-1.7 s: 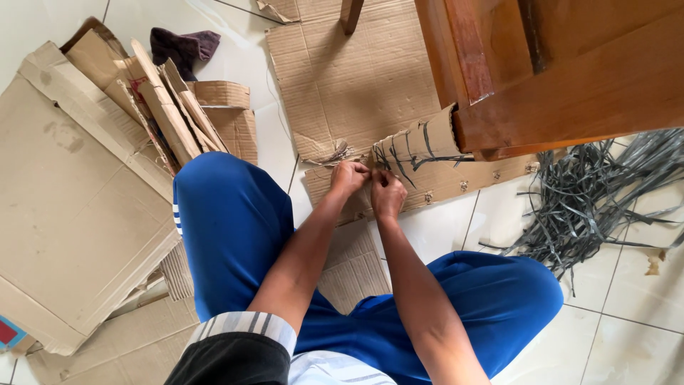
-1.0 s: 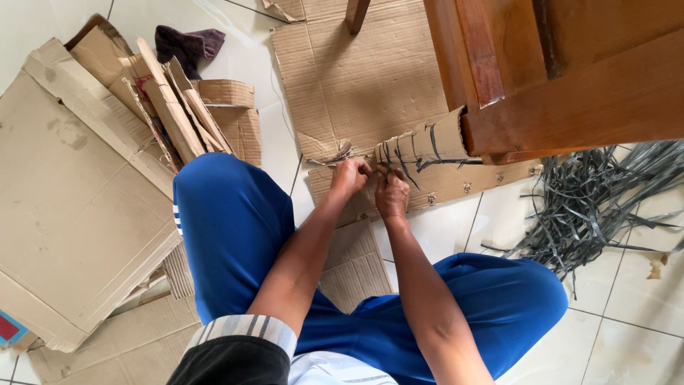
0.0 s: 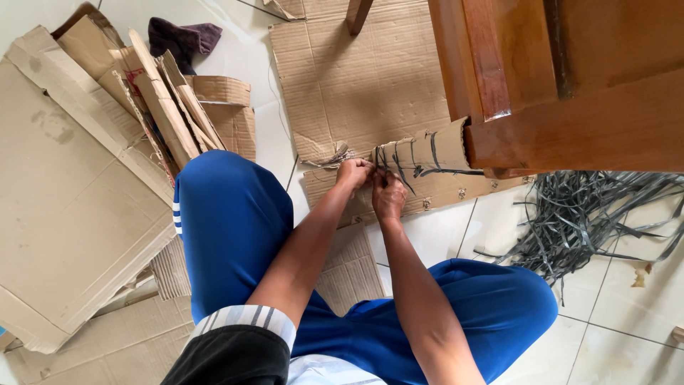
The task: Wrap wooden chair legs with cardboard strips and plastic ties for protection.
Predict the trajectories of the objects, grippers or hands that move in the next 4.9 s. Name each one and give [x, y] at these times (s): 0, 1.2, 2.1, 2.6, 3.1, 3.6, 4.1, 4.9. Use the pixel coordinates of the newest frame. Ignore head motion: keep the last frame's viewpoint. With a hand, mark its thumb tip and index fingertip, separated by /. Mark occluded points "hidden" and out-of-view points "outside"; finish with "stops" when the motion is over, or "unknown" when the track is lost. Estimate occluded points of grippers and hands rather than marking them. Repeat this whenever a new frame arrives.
wooden chair: [554, 83] [554, 83] [554, 83] [554, 83] [554, 83] [554, 83] [554, 83] [622, 12]
black plastic tie: [378, 164] [380, 164] [377, 158] [378, 161] [386, 170] [445, 291] stops
left hand: [373, 168]/[374, 166] [370, 174]/[376, 167] [366, 158]/[369, 154] [364, 163]/[367, 156] [370, 159]/[372, 153] [419, 110]/[424, 96] [477, 46]/[486, 25] [474, 8]/outside
right hand: [376, 172]/[380, 173] [377, 175]/[377, 173] [380, 176]/[380, 179] [372, 187]/[373, 185] [378, 190]/[379, 189] [494, 175]/[494, 170] [557, 187]/[606, 176] [549, 147]/[546, 133]

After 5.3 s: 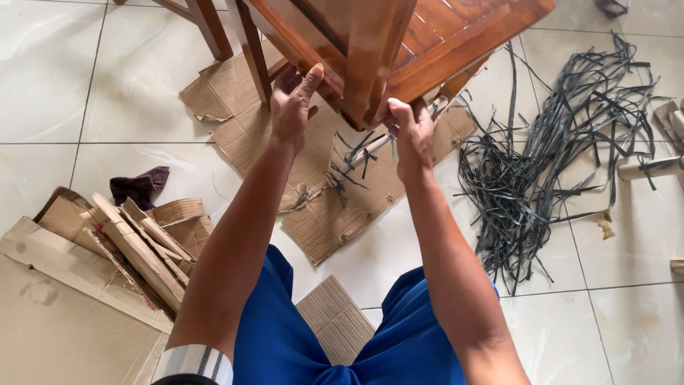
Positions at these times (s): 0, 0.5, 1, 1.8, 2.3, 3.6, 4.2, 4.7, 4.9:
wooden chair: [383, 48] [394, 41] [391, 37] [407, 79] [407, 90] [409, 66] [398, 75] [407, 74] [409, 72]
left hand: [315, 72]/[285, 88] [336, 88]/[331, 80] [347, 90]/[332, 74] [216, 55]/[243, 67] [256, 75]/[253, 63] [326, 123]/[318, 96] [348, 159]/[345, 128] [377, 155]/[367, 116] [377, 152]/[375, 114]
right hand: [396, 105]/[391, 104] [415, 95]/[425, 69] [369, 84]/[386, 85] [456, 158]/[455, 156] [391, 198]/[450, 178] [483, 117]/[531, 71] [467, 104]/[504, 81] [468, 93]/[490, 89] [467, 97]/[485, 90]

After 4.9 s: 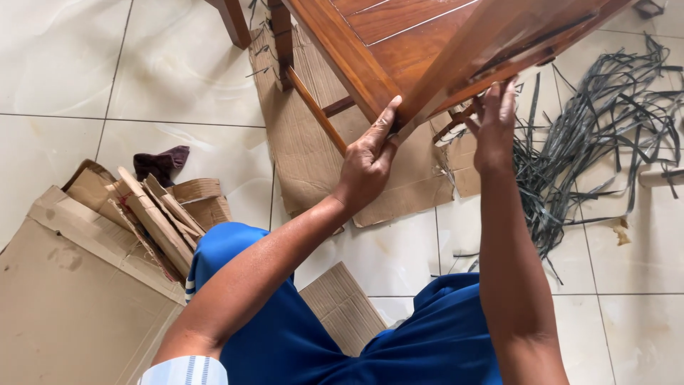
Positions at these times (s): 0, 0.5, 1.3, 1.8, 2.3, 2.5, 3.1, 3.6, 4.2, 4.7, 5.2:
wooden chair: [438, 56] [412, 60] [407, 74] [387, 81] stops
curled cardboard strip: hidden hidden hidden hidden [148, 238] [139, 237] [186, 231] [250, 217] [322, 208] [374, 211] [389, 180]
left hand: [399, 139]/[400, 99] [408, 160]/[418, 121] [397, 170]/[414, 137] [332, 225]/[332, 224] [225, 250]/[219, 247] [200, 261]/[189, 264] [215, 248]/[215, 246] [251, 253]/[254, 237] [300, 244]/[310, 234] [369, 215]/[360, 194] [382, 190]/[369, 171]
right hand: [496, 86]/[515, 79] [483, 101]/[485, 88] [397, 175]/[400, 158] [333, 234]/[335, 230] [305, 258]/[303, 243] [305, 258]/[304, 244] [305, 258]/[304, 244] [294, 241]/[294, 237] [319, 220]/[323, 193] [370, 227]/[386, 192] [382, 193]/[401, 176]

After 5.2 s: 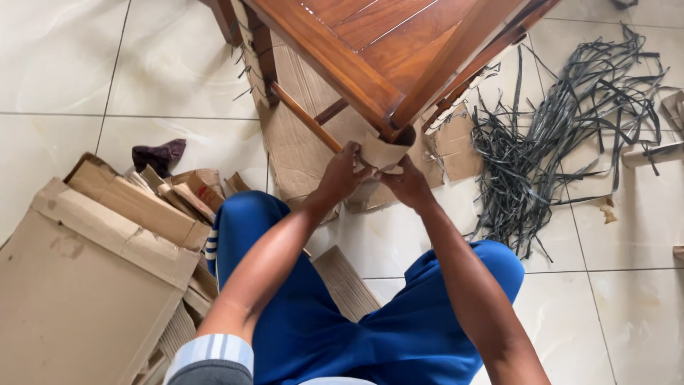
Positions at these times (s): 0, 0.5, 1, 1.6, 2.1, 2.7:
curled cardboard strip: [379, 160] [372, 158] [374, 158] [374, 160] [371, 166] [365, 170]
left hand: [373, 171]/[360, 153] [367, 172]/[361, 134] [368, 179]/[360, 132] [377, 172]/[376, 152] [381, 181]/[353, 144] [383, 222]/[368, 213]
right hand: [374, 174]/[392, 157] [361, 166]/[383, 141] [356, 155]/[380, 138] [355, 154]/[383, 139] [378, 185]/[398, 159] [399, 203]/[407, 188]

